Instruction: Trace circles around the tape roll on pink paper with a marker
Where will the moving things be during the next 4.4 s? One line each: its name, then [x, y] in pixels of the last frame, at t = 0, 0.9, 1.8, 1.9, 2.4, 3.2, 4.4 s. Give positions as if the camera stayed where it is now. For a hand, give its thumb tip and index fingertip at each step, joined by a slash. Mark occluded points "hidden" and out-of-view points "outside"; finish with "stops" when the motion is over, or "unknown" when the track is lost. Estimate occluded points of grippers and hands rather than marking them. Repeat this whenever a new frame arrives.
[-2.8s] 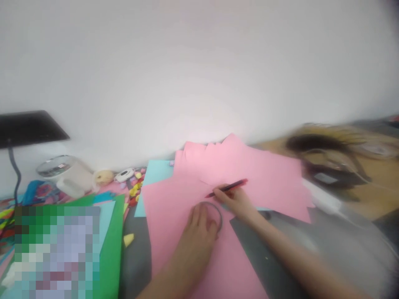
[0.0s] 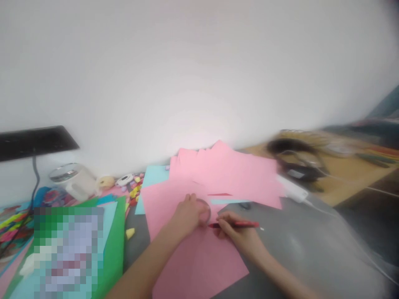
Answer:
red and black marker: [234, 224] [234, 234] [220, 250] [226, 249] [214, 257] [215, 260] [175, 196]
left hand: [203, 221]/[207, 216] [198, 219]/[207, 216] [194, 219]/[201, 219] [194, 219]/[203, 219] [193, 218]/[205, 213] [194, 218]/[206, 213] [197, 226]/[202, 212]
right hand: [222, 218]/[220, 227] [220, 227]/[217, 230] [213, 243]/[202, 240] [218, 241]/[208, 240] [207, 247]/[197, 240] [212, 256]/[201, 244] [178, 205]/[178, 200]

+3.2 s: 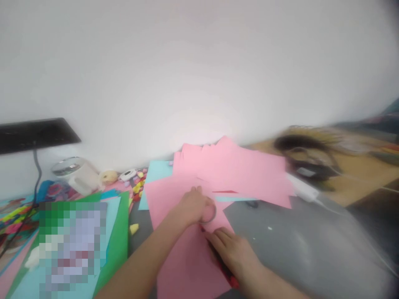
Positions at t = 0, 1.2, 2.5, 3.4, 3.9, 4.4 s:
red and black marker: [219, 257] [179, 192] [207, 180] [206, 181] [174, 186] [170, 188]
thin gray tape roll: [206, 210] hidden [171, 230] [172, 222] stops
left hand: [198, 215]/[210, 210] [201, 223]/[206, 209] [160, 244]/[164, 242] [168, 238]/[171, 235] [167, 236]/[181, 221] [167, 236]/[183, 220]
right hand: [217, 253]/[206, 242] [182, 201]/[181, 197] [202, 180]/[205, 185] [201, 179]/[205, 184] [170, 189]/[173, 187] [167, 191]/[168, 188]

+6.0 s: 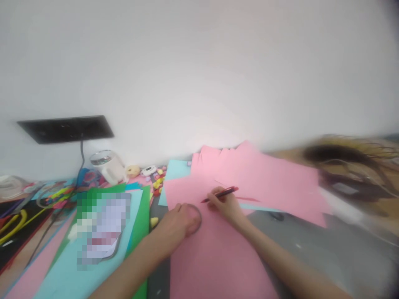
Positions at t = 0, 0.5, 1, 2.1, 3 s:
red and black marker: [220, 194] [217, 203] [226, 234] [229, 228] [194, 266]
right hand: [208, 195]/[212, 198] [208, 202]/[204, 206] [212, 231]/[210, 237] [219, 230]/[212, 229] [187, 261]/[177, 247]

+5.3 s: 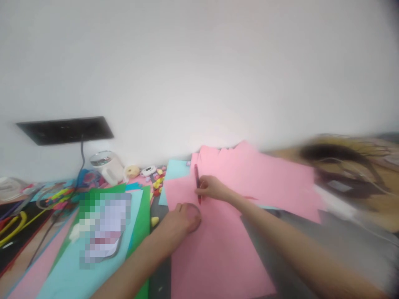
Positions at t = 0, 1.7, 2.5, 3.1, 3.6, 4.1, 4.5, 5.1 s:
red and black marker: [198, 184] [224, 275] [225, 248] [223, 247] [225, 201] [206, 197] [200, 200] [226, 203]
thin gray tape roll: [189, 218] [205, 234] [204, 238] [205, 234] stops
pink tracing paper sheet: [213, 236] [215, 217] stops
right hand: [197, 190]/[200, 190] [214, 260]/[209, 266] [210, 255]/[211, 233] [209, 254]/[207, 233] [215, 198]/[214, 207] [199, 203]/[199, 206] [197, 207]/[197, 210] [218, 208]/[220, 212]

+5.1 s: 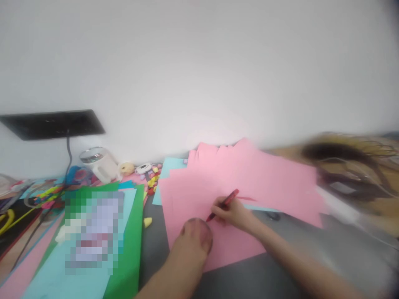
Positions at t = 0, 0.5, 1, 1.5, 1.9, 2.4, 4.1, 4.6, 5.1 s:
red and black marker: [223, 205] [240, 224] [247, 251] [244, 295] [236, 289] [250, 276] [240, 203] [160, 217] [159, 219]
left hand: [194, 245]/[209, 232] [200, 246]/[207, 238] [201, 250]/[208, 237] [195, 245]/[207, 238] [196, 246]/[205, 241] [197, 242]/[206, 240] [193, 243]/[204, 239] [193, 243]/[196, 245] unknown
right hand: [214, 210]/[216, 214] [225, 220]/[224, 231] [229, 242]/[228, 252] [228, 295]/[216, 286] [224, 290]/[210, 283] [236, 275]/[223, 271] [226, 210]/[225, 211] [168, 234]/[165, 229] [168, 237]/[168, 230]

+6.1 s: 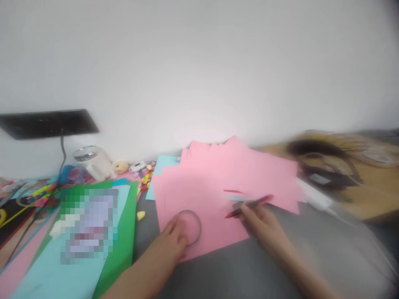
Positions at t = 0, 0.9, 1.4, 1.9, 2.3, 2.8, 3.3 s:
red and black marker: [249, 206] [255, 205] [249, 197] [223, 185] [219, 185] [213, 185] [208, 186]
thin gray tape roll: [187, 228] [217, 223] stops
left hand: [171, 256]/[184, 246] [212, 243]/[215, 237] [217, 238]/[218, 231] [223, 238]/[222, 222] [224, 237]/[224, 222] [223, 239]/[223, 221] [225, 237]/[224, 216]
right hand: [240, 203]/[238, 214] [248, 202]/[245, 213] [239, 195]/[238, 206] [215, 184]/[218, 196] [213, 185]/[215, 194] [207, 186]/[210, 194] [205, 189]/[209, 198]

